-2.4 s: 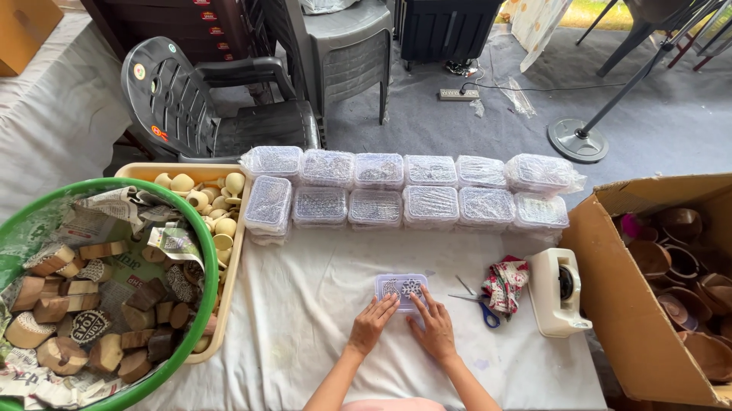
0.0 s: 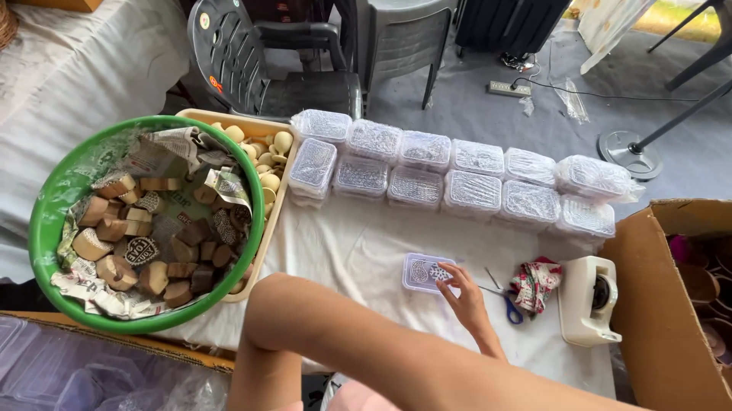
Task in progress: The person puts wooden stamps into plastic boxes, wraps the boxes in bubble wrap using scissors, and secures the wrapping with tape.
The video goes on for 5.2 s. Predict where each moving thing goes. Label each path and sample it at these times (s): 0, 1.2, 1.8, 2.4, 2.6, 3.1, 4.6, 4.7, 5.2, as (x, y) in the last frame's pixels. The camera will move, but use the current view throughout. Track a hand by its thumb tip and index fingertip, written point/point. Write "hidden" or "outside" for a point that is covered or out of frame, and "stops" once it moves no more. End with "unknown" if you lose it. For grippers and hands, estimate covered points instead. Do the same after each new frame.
right hand: (438, 283)/(440, 264) (436, 275)/(439, 254) (434, 279)/(451, 256) (441, 284)/(456, 263) (455, 300)/(468, 281) (440, 307)/(455, 283) outside outside (597, 380)/(600, 376)

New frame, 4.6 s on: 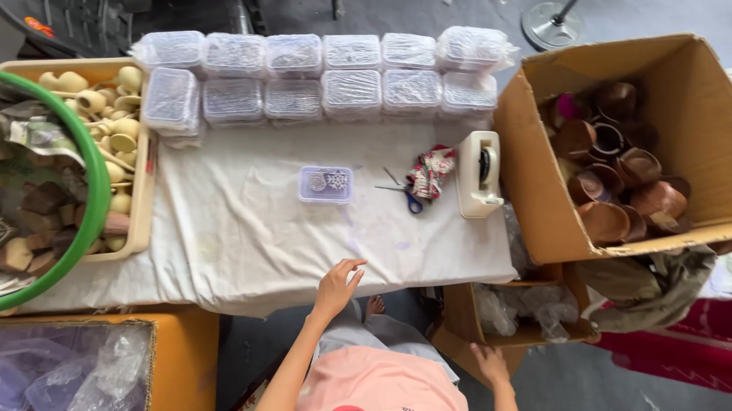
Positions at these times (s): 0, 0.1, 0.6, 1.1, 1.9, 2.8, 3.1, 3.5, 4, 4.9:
crumpled wad of bubble wrap: hidden hidden hidden hidden (425, 269) (544, 286) hidden hidden hidden (567, 303)
left hand: (363, 272)/(365, 262) (373, 278)/(376, 268) (378, 288)/(380, 280) (343, 287)/(344, 280) (410, 265)/(412, 252) (410, 279)/(408, 262) (399, 282)/(400, 278) (385, 277)/(385, 269) (367, 270)/(366, 262) (484, 363)/(507, 353)
right hand: (474, 340)/(483, 342) (471, 341)/(481, 339) (508, 266)/(512, 262) (517, 241)/(517, 237) (441, 288)/(435, 266) (540, 285)/(547, 290) (544, 266)/(546, 265) (524, 299)/(545, 304) (471, 305)/(477, 306) (592, 306)/(578, 312)

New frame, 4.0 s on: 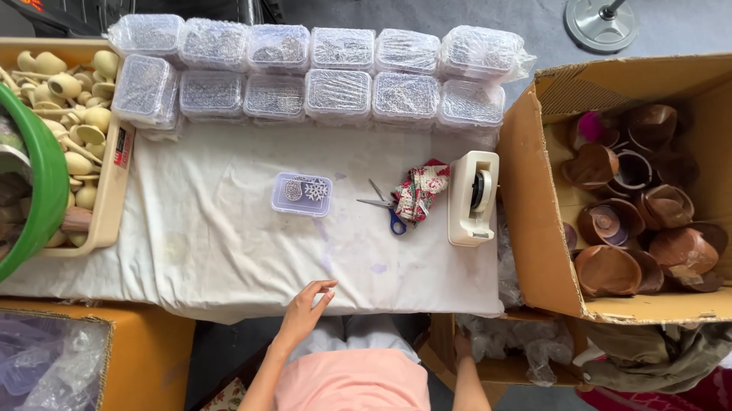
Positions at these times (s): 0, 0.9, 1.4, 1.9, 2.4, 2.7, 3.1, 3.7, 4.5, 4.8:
clear bubble wrap sheet: hidden (567, 346) (527, 274) (537, 257) (421, 281) (359, 263) (390, 268) (373, 272) (361, 276) (365, 273)
crumpled wad of bubble wrap: hidden (557, 341) (530, 274) (541, 258) (448, 272) (494, 276) (415, 290) (529, 287) hidden hidden
left hand: (331, 293)/(334, 283) outside outside (387, 407)/(406, 386) (411, 283)/(411, 257) (360, 249)/(366, 247) (382, 259)/(391, 259) (368, 266)/(369, 259) (354, 283)/(350, 263) (349, 277)/(347, 260)
right hand: (458, 324)/(466, 324) (583, 349)/(569, 352) (517, 272)/(526, 279) (533, 249)/(542, 257) (468, 267)/(455, 253) (508, 271)/(500, 255) (407, 288)/(418, 273) (544, 289)/(543, 286) (519, 283)/(509, 277) (561, 329)/(555, 326)

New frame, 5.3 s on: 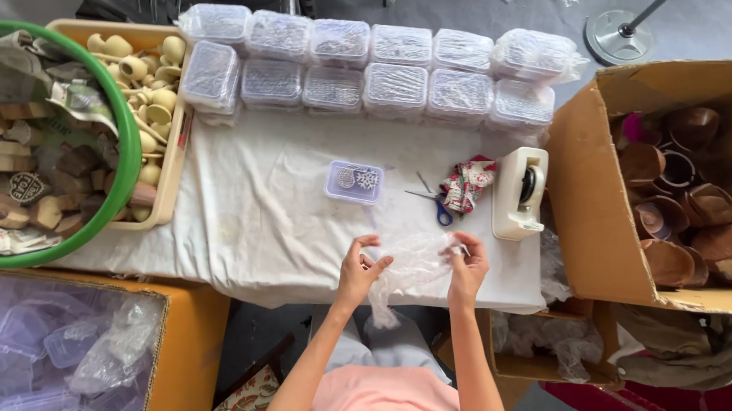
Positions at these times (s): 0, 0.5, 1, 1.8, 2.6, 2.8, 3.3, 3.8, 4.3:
clear bubble wrap sheet: (409, 266) (339, 220) (337, 212) (360, 217) (379, 221) (373, 220) (363, 223) (360, 210) (360, 217)
left hand: (392, 259)/(377, 237) (307, 206)/(305, 200) (316, 209)/(312, 199) (338, 189)/(332, 188) (336, 192)/(336, 187) (329, 188)/(335, 184) (345, 203)/(346, 194) (329, 180)/(331, 178) (352, 201)/(346, 183)
right hand: (444, 248)/(450, 234) (358, 241)/(377, 215) (343, 218)/(354, 200) (376, 216)/(393, 191) (421, 203)/(424, 192) (420, 200)/(419, 193) (378, 206)/(381, 198) (378, 200)/(379, 189) (376, 196)/(381, 185)

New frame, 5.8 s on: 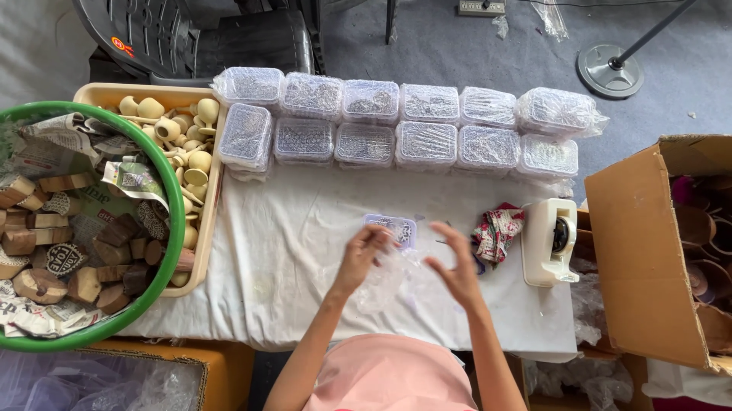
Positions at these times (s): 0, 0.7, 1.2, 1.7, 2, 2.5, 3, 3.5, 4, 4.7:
clear bubble wrap sheet: (397, 277) (406, 270) (408, 266) (391, 273) (396, 277) (383, 219) (387, 246) (396, 243) (369, 267) (354, 284)
left hand: (376, 233)/(380, 233) (381, 252)/(381, 251) (363, 262)/(357, 255) (369, 254)/(369, 254) (378, 262)/(380, 245) (331, 195)/(329, 190) (394, 223)/(381, 201) (338, 229)/(342, 221) (360, 231)/(365, 235) (318, 224)/(324, 227)
right hand: (427, 255)/(440, 229) (427, 251)/(426, 257) (457, 247)/(460, 246) (423, 271)/(438, 228) (414, 268)/(415, 256) (443, 202)/(442, 197) (394, 229)/(393, 212) (443, 213)/(435, 214) (386, 263)/(388, 225) (384, 254)/(396, 261)

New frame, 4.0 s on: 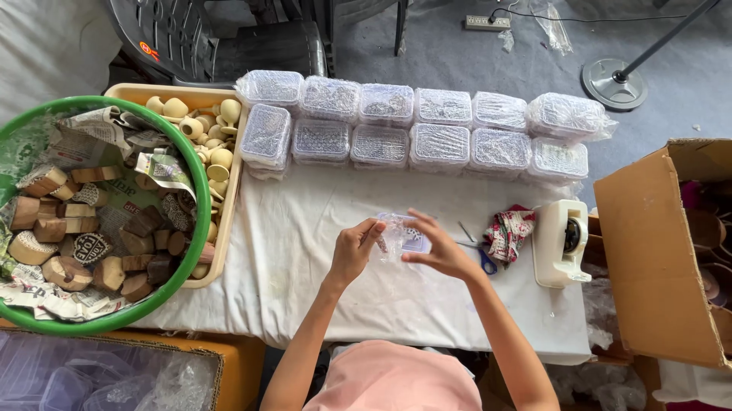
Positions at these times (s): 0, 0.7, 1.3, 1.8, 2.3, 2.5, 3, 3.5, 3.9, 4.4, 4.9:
clear lilac plastic box with wooden stamps: (404, 234) (404, 234) (404, 234) (404, 234) (404, 234) (404, 234) (404, 234) (404, 234) (404, 234) (443, 230) (408, 238)
clear bubble wrap sheet: (389, 260) (372, 277) (321, 227) (350, 257) (379, 274) (391, 262) (410, 262) (404, 261) (350, 251) (359, 234) (392, 222)
left hand: (381, 225)/(384, 229) (340, 217)/(345, 221) (300, 183)/(297, 184) (370, 265)/(373, 236) (364, 264)/(364, 238) (366, 256)/(368, 220) (376, 258)/(380, 230) (394, 271)/(376, 237) (342, 259)/(307, 233) (375, 279)/(364, 234) (400, 253)/(381, 214)
right hand: (404, 257)/(406, 221) (401, 249)/(413, 256) (378, 225)/(381, 216) (383, 236)/(369, 229) (415, 252)/(414, 244) (424, 241)/(420, 234) (463, 252)/(461, 245) (462, 268)/(455, 255) (424, 265)/(430, 225) (443, 253)/(466, 220) (436, 235)/(428, 239)

